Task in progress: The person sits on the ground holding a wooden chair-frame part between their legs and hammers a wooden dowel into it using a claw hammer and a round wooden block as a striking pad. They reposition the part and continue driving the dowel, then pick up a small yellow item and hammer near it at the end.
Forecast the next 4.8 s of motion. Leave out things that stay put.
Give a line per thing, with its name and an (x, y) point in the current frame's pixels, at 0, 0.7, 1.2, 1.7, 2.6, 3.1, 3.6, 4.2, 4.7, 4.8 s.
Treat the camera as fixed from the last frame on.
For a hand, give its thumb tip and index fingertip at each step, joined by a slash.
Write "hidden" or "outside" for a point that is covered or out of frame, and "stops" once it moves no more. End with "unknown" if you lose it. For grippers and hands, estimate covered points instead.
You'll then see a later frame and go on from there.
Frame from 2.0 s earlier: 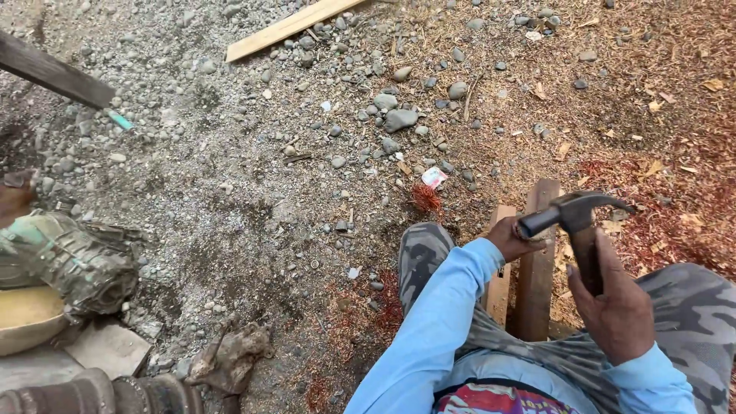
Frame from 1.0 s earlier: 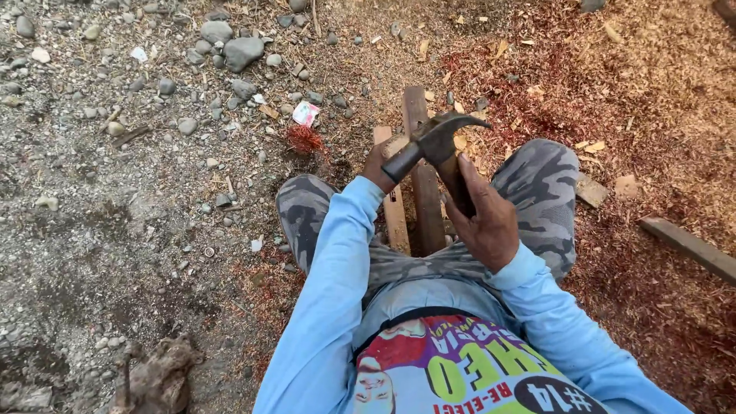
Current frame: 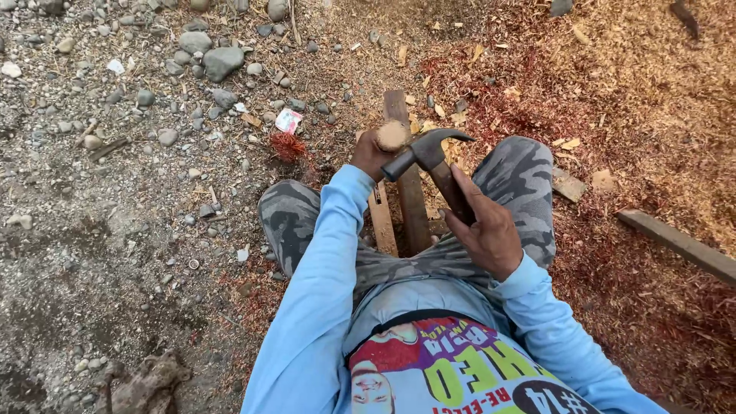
claw hammer with wooden handle: (442, 176) (450, 167) (455, 158) (441, 166) (421, 169) (461, 165) (416, 175) (412, 179) (414, 178) (416, 173)
chisel with round wooden handle: (391, 137) (390, 142) (391, 145) (388, 152) (381, 163) (384, 169) stops
left hand: (405, 145)/(404, 129) (407, 150)/(406, 134) (410, 156)/(406, 138) (408, 162)/(402, 146) (397, 167)/(399, 151) (410, 176)/(401, 152) (406, 179)/(404, 160) (398, 171)/(400, 155) (391, 166)/(399, 158) (402, 178)/(402, 157)
right hand: (444, 212)/(455, 162) (447, 206)/(464, 154) (445, 196)/(466, 144) (436, 203)/(450, 155) (430, 212)/(435, 163) (455, 207)/(485, 158) (430, 214)/(434, 170) (426, 217)/(424, 175) (430, 219)/(428, 177) (432, 221)/(431, 172)

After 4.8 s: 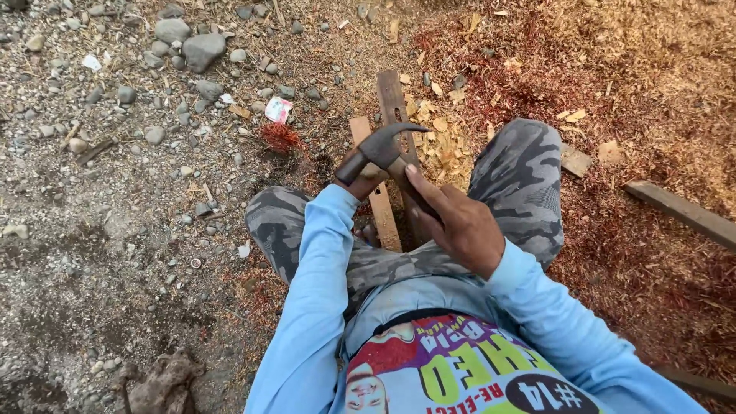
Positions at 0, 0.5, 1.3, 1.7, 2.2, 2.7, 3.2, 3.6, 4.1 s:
claw hammer with wooden handle: (400, 170) (395, 171) (462, 158) (461, 167) (490, 152) (396, 161) (390, 158) (397, 165) (446, 180)
chisel with round wooden handle: (370, 169) (369, 168) (409, 205) (370, 141) (371, 143) (367, 153) (363, 154) (371, 159) (410, 190)
left hand: (391, 171)/(390, 150) (385, 167)/(379, 147) (419, 207)/(410, 198) (398, 147)/(385, 135) (396, 151)/(384, 138) (388, 152)/(382, 128) (379, 148)/(383, 134) (367, 138)/(376, 129) (412, 183)/(411, 172)
right hand: (420, 218)/(415, 169) (419, 218)/(408, 173) (455, 204)/(475, 155) (453, 212)/(472, 164) (451, 195)/(503, 143) (412, 207)/(417, 159) (414, 205)/(409, 154) (423, 206)/(416, 168) (446, 221)/(457, 175)

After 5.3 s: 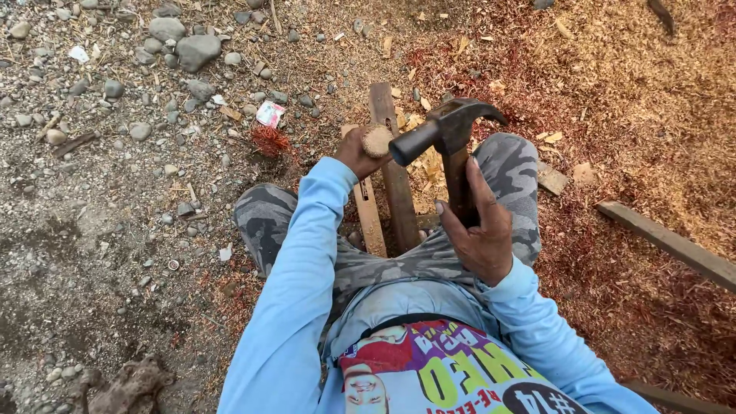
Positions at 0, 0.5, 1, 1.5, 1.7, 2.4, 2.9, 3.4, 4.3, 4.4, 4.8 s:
claw hammer with wooden handle: (455, 161) (423, 174) (417, 177) (395, 176) (413, 175) (432, 170) (408, 163) (395, 173) (430, 189) (397, 173) (398, 175)
chisel with round wooden handle: (376, 141) (370, 140) (360, 142) (371, 176) (403, 223) (377, 141) (374, 154) (363, 165) (366, 152) hidden hidden
left hand: (395, 157)/(389, 138) (378, 150)/(376, 137) (386, 161)/(384, 144) (390, 175)/(392, 159) (408, 220)/(412, 205) (391, 155)/(387, 140) (389, 159)/(381, 140) (386, 158)/(388, 146) (377, 168)/(364, 135) (377, 169)/(367, 136) (353, 145)/(373, 141)
right hand: (439, 208)/(468, 162) (418, 211)/(437, 172) (417, 217)/(431, 177) (409, 218)/(408, 173) (420, 220)/(426, 173) (435, 214)/(446, 169) (420, 208)/(423, 161) (409, 212)/(409, 165) (414, 208)/(433, 178) (411, 210)/(419, 173) (408, 215)/(416, 178)

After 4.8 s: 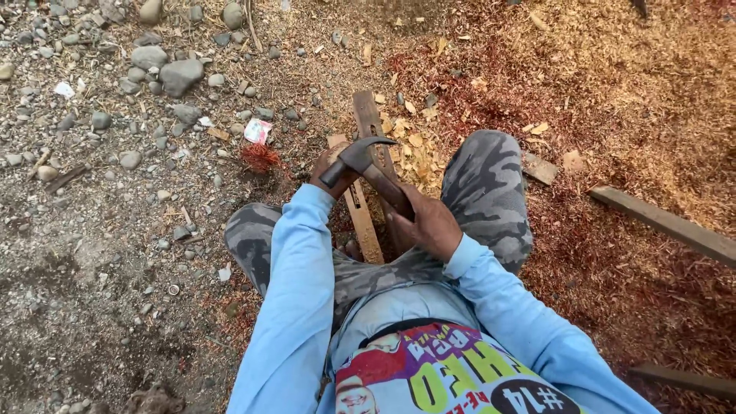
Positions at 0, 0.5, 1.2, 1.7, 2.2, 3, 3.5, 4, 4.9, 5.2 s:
claw hammer with wooden handle: (377, 178) (371, 179) (373, 178) (372, 179) (372, 179) (374, 178) (367, 174) (374, 172) (389, 166) (397, 160)
chisel with round wooden handle: hidden hidden hidden hidden hidden hidden hidden hidden (333, 161) (345, 188)
left hand: (335, 152)/(355, 147) (351, 157)/(360, 150) (323, 152)/(352, 144) (318, 157)/(348, 148) (319, 156)/(347, 147) (319, 156)/(348, 148) (312, 151)/(342, 143) (322, 150)/(347, 144) (355, 160)/(346, 151) (364, 190)/(357, 180)
right hand: (391, 217)/(395, 180) (391, 215)/(399, 192) (392, 218)/(403, 198) (392, 217)/(400, 198) (390, 221)/(399, 198) (393, 218)/(399, 196) (390, 216)/(395, 195) (390, 212)/(395, 192) (395, 211)/(404, 186) (397, 208)/(406, 187)

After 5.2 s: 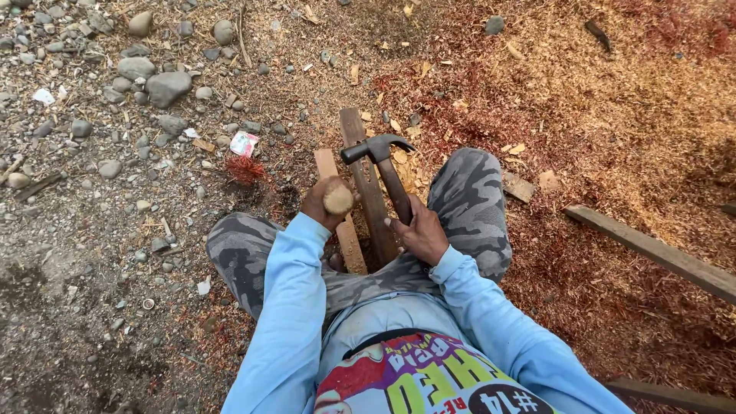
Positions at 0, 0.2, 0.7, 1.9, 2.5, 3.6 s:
claw hammer with wooden handle: (389, 175) (387, 176) (397, 172) (382, 187) (373, 188) (401, 204)
chisel with round wooden handle: (337, 200) (360, 239) (359, 180) (350, 181) (343, 182) (330, 189)
left hand: (355, 203)/(349, 193) (360, 237)/(369, 225) (372, 195)/(366, 174) (367, 187)/(364, 168) (360, 181)/(360, 173) outside
right hand: (388, 221)/(398, 201) (386, 222)/(394, 199) (389, 218)/(396, 198) (399, 230)/(409, 207) (398, 231)/(405, 206) (415, 264)/(422, 242)

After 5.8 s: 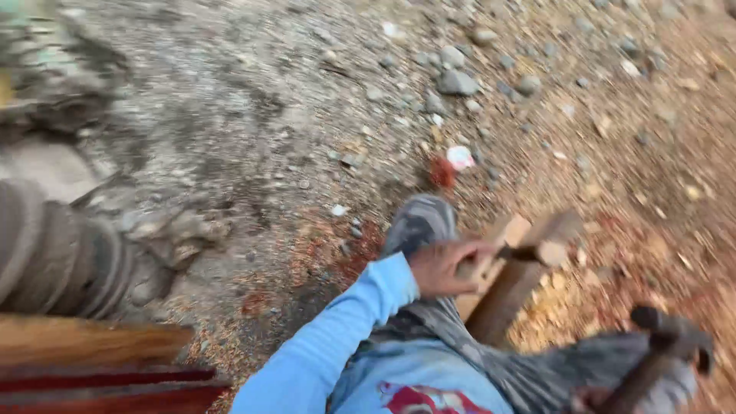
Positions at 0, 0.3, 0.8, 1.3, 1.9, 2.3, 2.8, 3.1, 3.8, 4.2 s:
claw hammer with wooden handle: hidden (714, 337) (556, 262) (549, 260) (556, 267) (571, 299) (593, 325) (593, 318) (616, 309) (552, 282)
chisel with round wooden handle: (541, 253) (535, 223) (520, 237) (521, 235) (520, 222) (505, 291) (564, 240) (548, 241) (525, 236) (510, 257)
left hand: (479, 294)/(487, 252) (526, 256)/(541, 207) (516, 255)/(520, 235) (517, 253)/(523, 230) (513, 252)/(520, 233) (488, 280)/(509, 279) (563, 267)/(557, 250) (547, 265)/(546, 246) (526, 260)/(530, 246) (525, 269)/(537, 253)

